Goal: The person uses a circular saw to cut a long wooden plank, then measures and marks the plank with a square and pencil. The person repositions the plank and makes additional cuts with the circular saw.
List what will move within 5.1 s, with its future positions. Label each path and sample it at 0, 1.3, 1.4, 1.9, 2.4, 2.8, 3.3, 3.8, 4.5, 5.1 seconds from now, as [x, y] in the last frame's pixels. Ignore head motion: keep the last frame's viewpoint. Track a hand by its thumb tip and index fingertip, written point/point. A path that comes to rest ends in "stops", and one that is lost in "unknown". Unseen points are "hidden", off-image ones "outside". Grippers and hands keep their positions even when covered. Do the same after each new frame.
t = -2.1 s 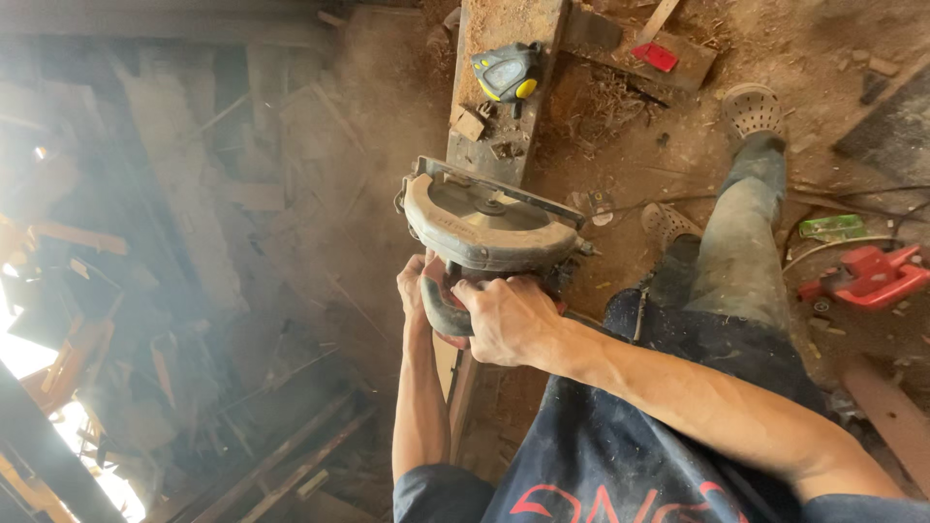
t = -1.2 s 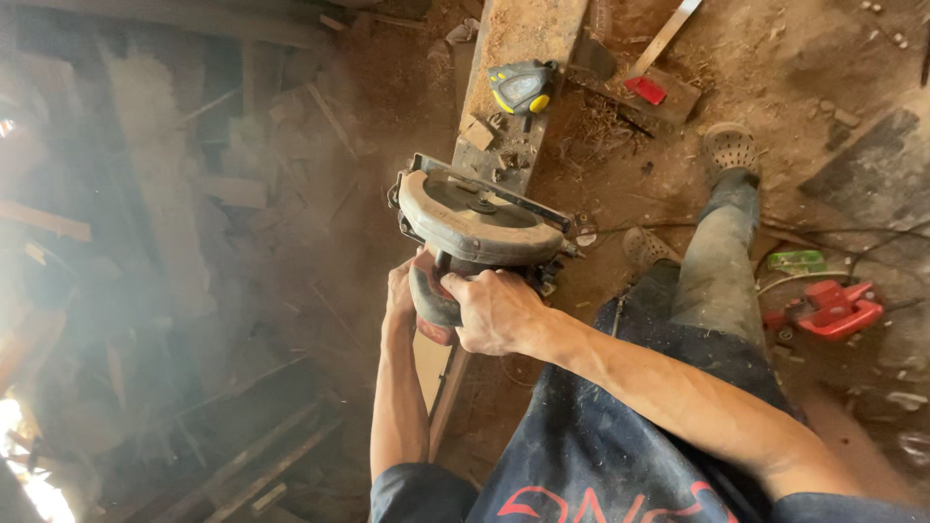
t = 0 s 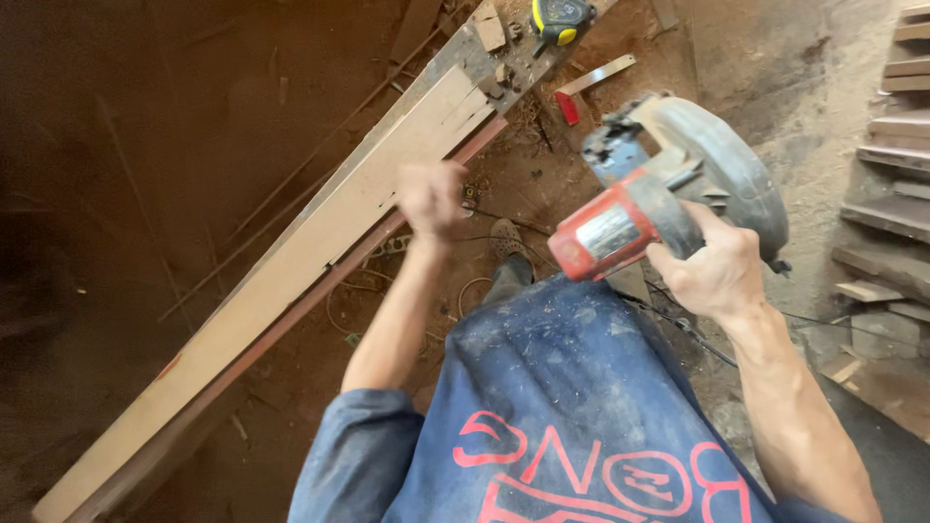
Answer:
circular saw: [671, 189] [742, 84] [724, 82] [673, 108] [649, 115] stops
wooden plank with red-painted edge: [283, 291] [283, 291] [283, 291] [283, 291] [283, 291] [319, 263] [332, 218] [326, 245] [298, 281] [298, 281]
left hand: [445, 176]/[460, 186] [679, 127]/[674, 143] [677, 128]/[673, 141] [620, 166]/[621, 181] [591, 170]/[603, 182] [359, 282]/[365, 270] [325, 263]/[355, 277] [321, 278]/[344, 297] [339, 279]/[359, 268] [446, 279]/[465, 260]
right hand: [652, 243]/[670, 202] [693, 140]/[693, 127] [680, 129]/[676, 125] [642, 165]/[645, 162] [604, 194]/[603, 190] [518, 79]/[517, 88] [474, 86]/[488, 71] [457, 111]/[441, 98] [497, 94]/[492, 108] [488, 159]/[463, 112]

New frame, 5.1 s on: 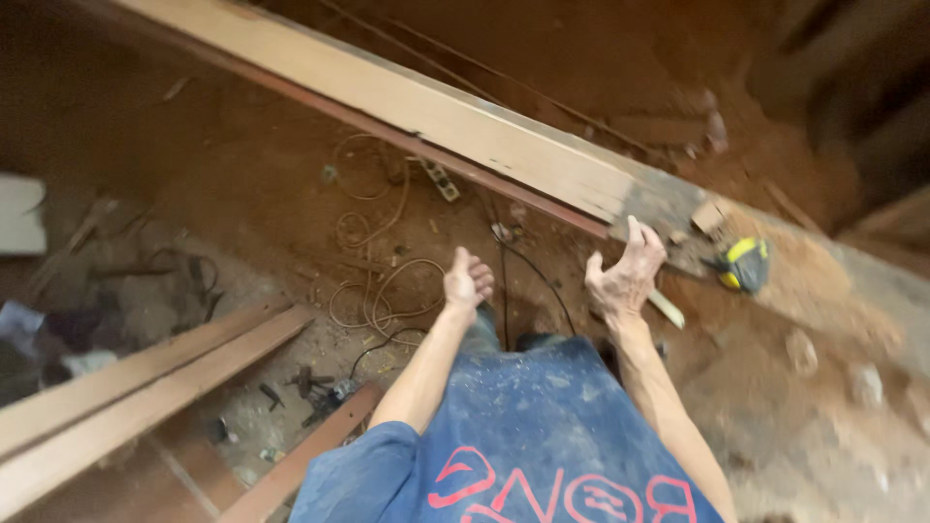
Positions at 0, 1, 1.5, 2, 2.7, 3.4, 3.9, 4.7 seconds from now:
wooden plank with red-painted edge: [400, 109] [412, 204] [480, 166] [409, 107] [413, 106] [396, 104] stops
left hand: [460, 249]/[480, 258] [471, 266]/[476, 258] [512, 182]/[518, 218] [539, 166]/[530, 201] [575, 200]/[535, 210] [543, 239]/[536, 241] [376, 281]/[393, 273] [194, 404]/[203, 398]
right hand: [596, 251]/[632, 216] [532, 319]/[520, 300] [609, 239]/[617, 222] [595, 229]/[628, 216] [610, 227]/[611, 226] [595, 236]/[600, 226] [432, 301]/[442, 290] [257, 362]/[261, 354]

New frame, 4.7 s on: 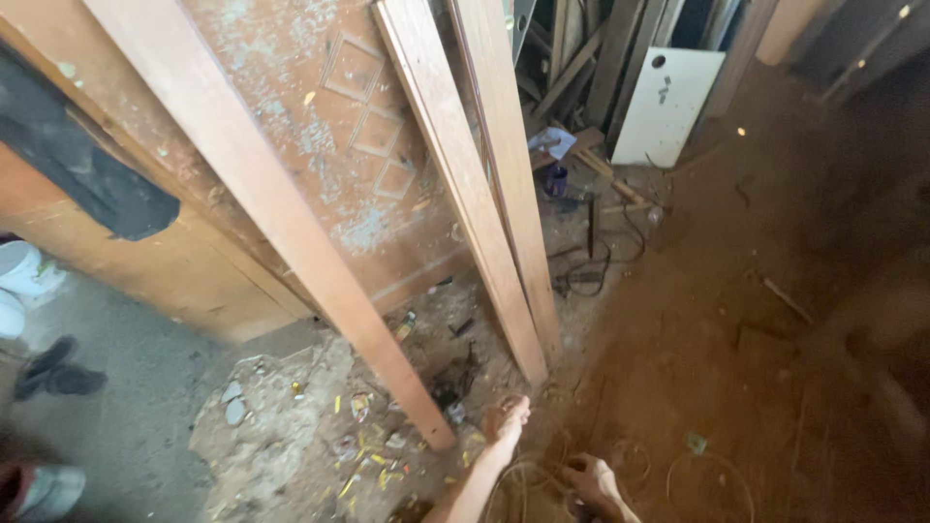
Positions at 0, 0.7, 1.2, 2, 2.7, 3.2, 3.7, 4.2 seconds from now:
wooden plank with round hole: [504, 153] [504, 153] [480, 125] [635, 138] [749, 188] [903, 170] [869, 441] outside
left hand: [527, 394]/[529, 399] [533, 141]/[488, 153] [508, 112]/[487, 124] [598, 164]/[609, 154] [627, 247]/[633, 244] [808, 299]/[815, 318] outside outside
right hand: [559, 465]/[562, 456] [611, 282]/[609, 285] [637, 288]/[639, 294] [613, 146]/[643, 133] [668, 215]/[692, 222] [829, 242]/outside outside outside

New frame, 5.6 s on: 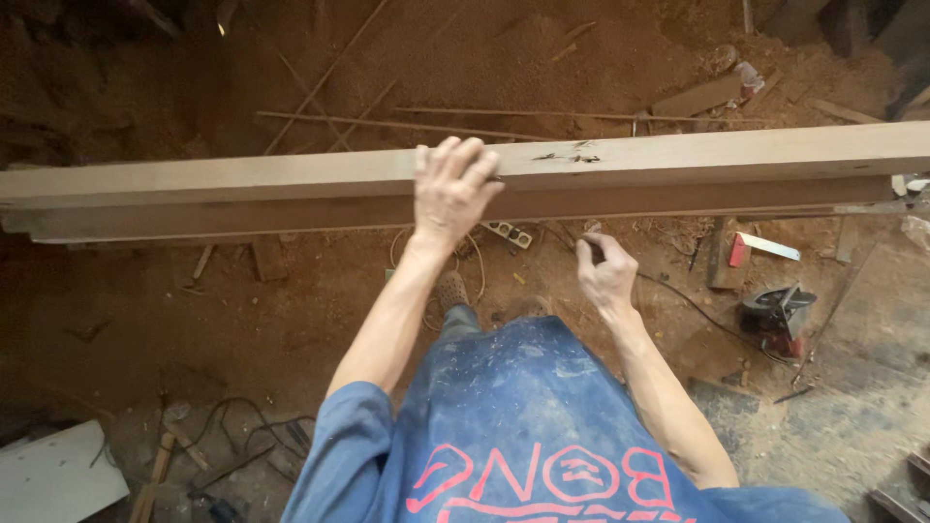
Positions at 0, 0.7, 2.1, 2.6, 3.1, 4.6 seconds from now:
wooden plank with round hole: [465, 174] [482, 178] [536, 179] [634, 262] [650, 252] [745, 279]
left hand: [500, 186]/[489, 155] [471, 177]/[442, 151] [683, 250]/[650, 235] [821, 320]/[791, 309] [882, 291]/[779, 319] [915, 314]/[859, 336]
right hand: [583, 241]/[586, 235] [558, 223]/[563, 218] outside [908, 272]/[879, 305] [841, 276]/[824, 302] [851, 299]/[841, 338]

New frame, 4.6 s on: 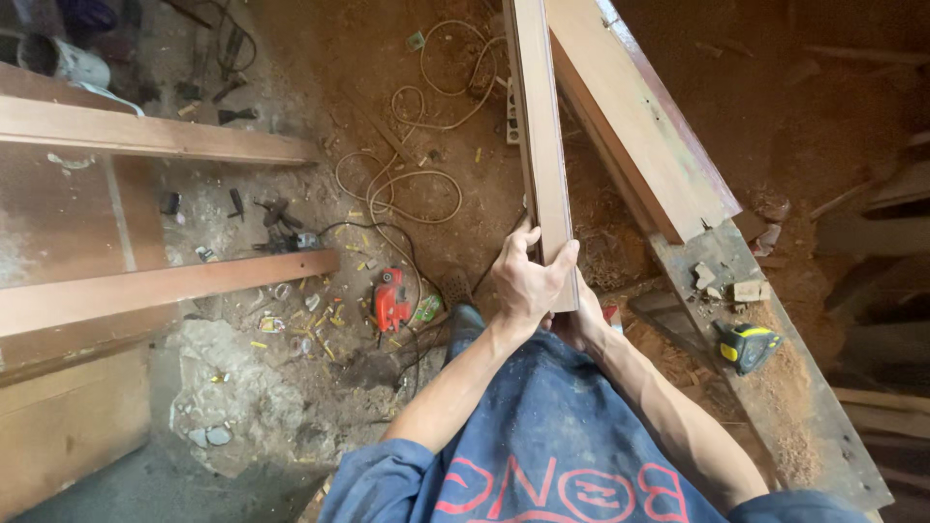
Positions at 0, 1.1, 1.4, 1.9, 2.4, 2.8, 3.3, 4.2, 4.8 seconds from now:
wooden plank with red-painted edge: [636, 116] [636, 116] [636, 116] [636, 116] [615, 48] [627, 89] [642, 90] stops
wooden plank with round hole: [541, 131] [468, 11] [474, 29] [485, 22] [492, 49] [522, 56] [518, 58] [514, 59] [536, 33]
left hand: [575, 244]/[537, 230] [490, 240]/[466, 246] [496, 234]/[469, 245] [514, 230]/[481, 240] [551, 247]/[486, 242] [593, 237]/[518, 237] [554, 222]/[536, 235] [542, 220]/[579, 210] [560, 214]/[574, 226]
right hand: [575, 256]/[540, 273] [501, 278]/[503, 261] [510, 280]/[518, 262] [520, 276]/[520, 266] [657, 185]/[734, 118] [636, 211]/[702, 148] [615, 221]/[565, 232] [550, 229]/[560, 170] [581, 218]/[613, 133]

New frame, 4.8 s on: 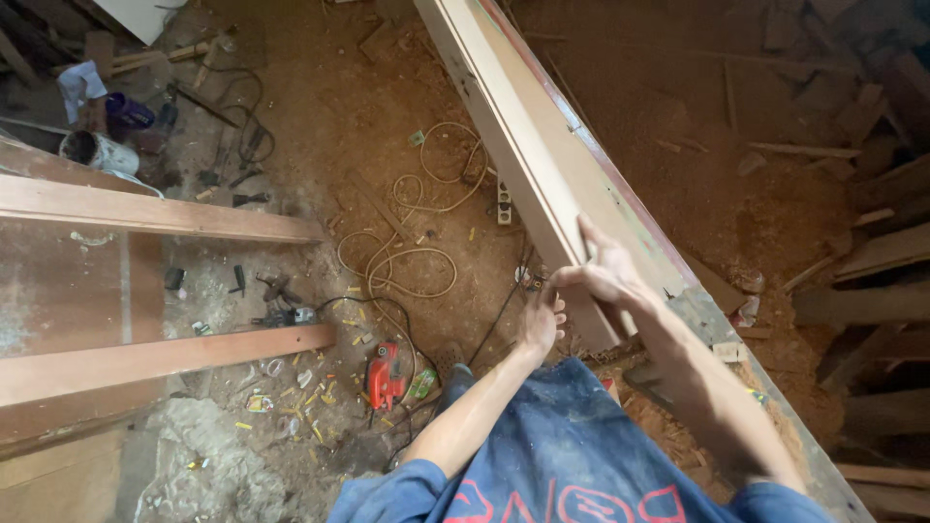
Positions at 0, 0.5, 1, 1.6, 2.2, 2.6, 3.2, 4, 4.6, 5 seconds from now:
wooden plank with round hole: [516, 138] [565, 161] [569, 198] [521, 140] [505, 136] [513, 150] [528, 149] [558, 177] [558, 177] hidden
left hand: [544, 283]/[558, 295] [551, 282]/[553, 296] [604, 251]/[585, 247] [627, 237]/[601, 258] [630, 241]/[601, 246] [626, 238]/[595, 258] [620, 237]/[589, 251] [526, 337]/[525, 322] [530, 373]/[530, 364] [546, 361]/[546, 353]
right hand: [561, 283]/[583, 213] [619, 261]/[638, 188] [695, 275]/[728, 275] [684, 292]/[678, 296] [683, 295]/[680, 298] [680, 290]/[672, 298] [683, 289]/[673, 295] [555, 442]/[550, 442] [550, 359]/[552, 364] [569, 356]/[574, 361]

